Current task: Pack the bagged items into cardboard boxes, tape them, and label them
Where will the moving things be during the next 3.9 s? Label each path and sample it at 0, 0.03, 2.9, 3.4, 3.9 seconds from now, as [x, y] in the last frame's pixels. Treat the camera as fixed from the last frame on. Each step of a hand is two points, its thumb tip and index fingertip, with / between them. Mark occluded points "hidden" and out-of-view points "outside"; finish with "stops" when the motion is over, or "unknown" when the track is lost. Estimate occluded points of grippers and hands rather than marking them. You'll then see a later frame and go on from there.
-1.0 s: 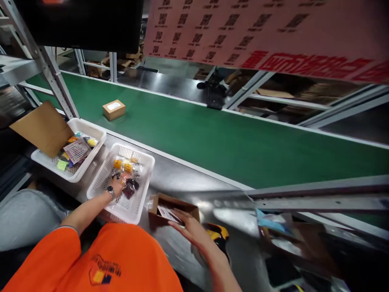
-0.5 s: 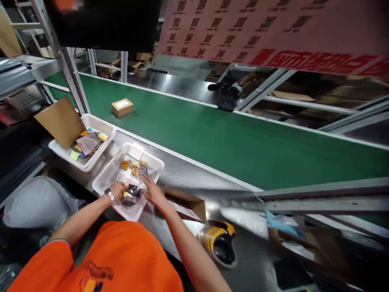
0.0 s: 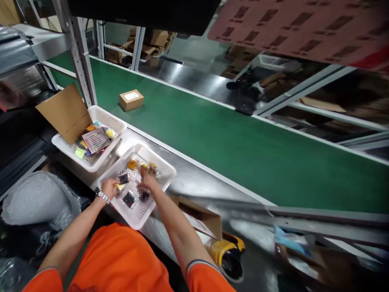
bagged yellow item: [145, 168] [145, 168] [186, 212] [186, 212] hidden
bagged black square item: [128, 199] [128, 199] hidden [128, 185] [134, 190]
bagged small black item: [144, 196] [144, 196] [144, 196] [149, 173] [144, 161]

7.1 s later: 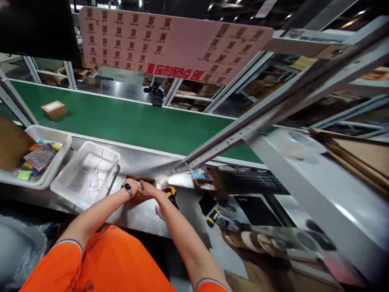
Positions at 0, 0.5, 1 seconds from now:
right hand: [140, 189]/[140, 185] [144, 199]/[140, 189] [147, 197]/[142, 189]

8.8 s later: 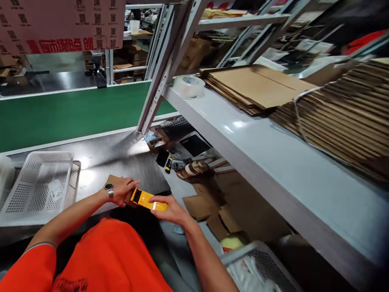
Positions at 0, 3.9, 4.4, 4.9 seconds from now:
small brown cardboard box: [120, 190] [106, 179] [105, 186] [103, 197]
yellow tape dispenser: [148, 201] [138, 176] stops
right hand: [150, 211]/[147, 204] [102, 197]/[103, 181] unknown

